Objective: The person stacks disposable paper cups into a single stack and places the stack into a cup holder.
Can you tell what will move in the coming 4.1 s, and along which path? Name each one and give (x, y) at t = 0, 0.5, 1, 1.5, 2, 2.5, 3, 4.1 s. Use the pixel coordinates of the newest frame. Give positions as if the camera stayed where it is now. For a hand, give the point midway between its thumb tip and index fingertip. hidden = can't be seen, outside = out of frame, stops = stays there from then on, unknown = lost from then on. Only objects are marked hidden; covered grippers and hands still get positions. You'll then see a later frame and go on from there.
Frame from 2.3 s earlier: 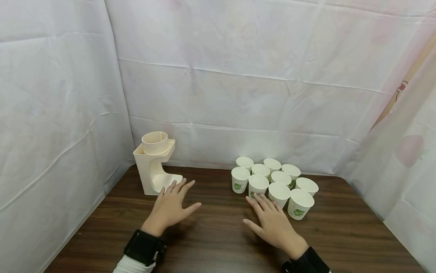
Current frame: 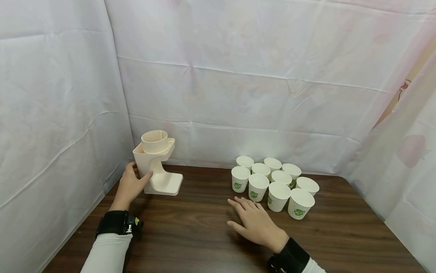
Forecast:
cream plastic cup holder: (154, 162) (154, 162) (154, 162) (155, 164) (161, 168) (170, 171) (176, 174) (180, 176)
left hand: (139, 167) (141, 164) (140, 164) (142, 166) (148, 170) (157, 174) (163, 177) (167, 182)
right hand: (227, 213) (225, 214) (229, 213) (236, 213) (246, 213) (251, 215) (259, 218) (266, 220)

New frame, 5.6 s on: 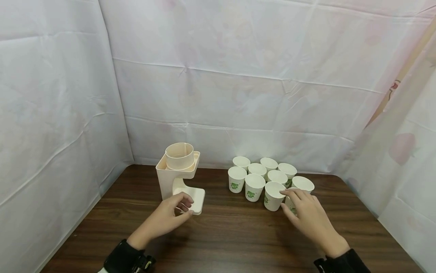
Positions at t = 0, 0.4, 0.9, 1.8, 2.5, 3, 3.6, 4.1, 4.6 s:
white paper cup with green logo: (294, 203) (294, 203) (294, 204) (293, 204) (296, 209) (296, 213) (291, 219) (273, 222) (258, 222)
left hand: (191, 210) (197, 213) (207, 214) (221, 215) (224, 215) (226, 214) (230, 212) (238, 213) (245, 219)
right hand: (282, 201) (291, 196) (290, 195) (287, 195) (289, 199) (288, 205) (284, 213) (265, 217) (250, 219)

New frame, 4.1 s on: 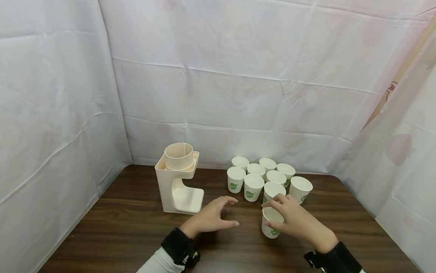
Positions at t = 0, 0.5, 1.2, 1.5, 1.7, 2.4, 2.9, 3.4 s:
white paper cup with green logo: (272, 222) (257, 222) (247, 225) (244, 225) stops
left hand: (237, 213) (244, 219) (247, 222) (246, 223) (246, 222) (245, 225) stops
right hand: (264, 217) (249, 219) (238, 225) (236, 226) (235, 226) (239, 217) (254, 204) (265, 194)

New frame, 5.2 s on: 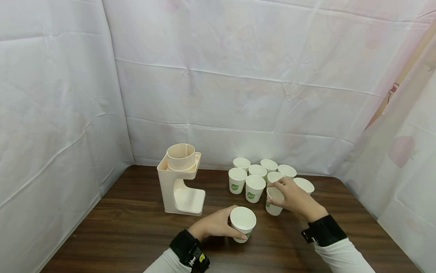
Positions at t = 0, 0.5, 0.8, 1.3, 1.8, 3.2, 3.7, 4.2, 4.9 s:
white paper cup with green logo: (243, 224) (243, 224) (243, 224) (243, 224) hidden (242, 227) (242, 231) stops
white paper cup with green logo: (275, 201) (275, 205) (275, 206) (274, 204) (273, 201) (255, 207) (248, 214) (244, 220) (242, 222)
right hand: (269, 195) (269, 200) (269, 201) (266, 199) (264, 195) (245, 204) (237, 213) (235, 219) (233, 224)

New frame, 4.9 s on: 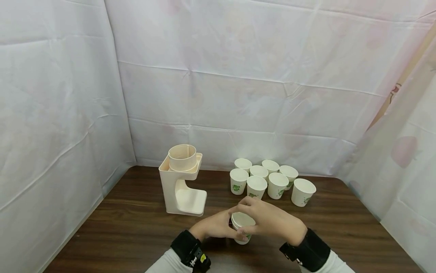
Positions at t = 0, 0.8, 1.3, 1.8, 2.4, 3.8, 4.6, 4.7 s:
right hand: (234, 225) (234, 226) (240, 221) (248, 214) (255, 200) (251, 183) stops

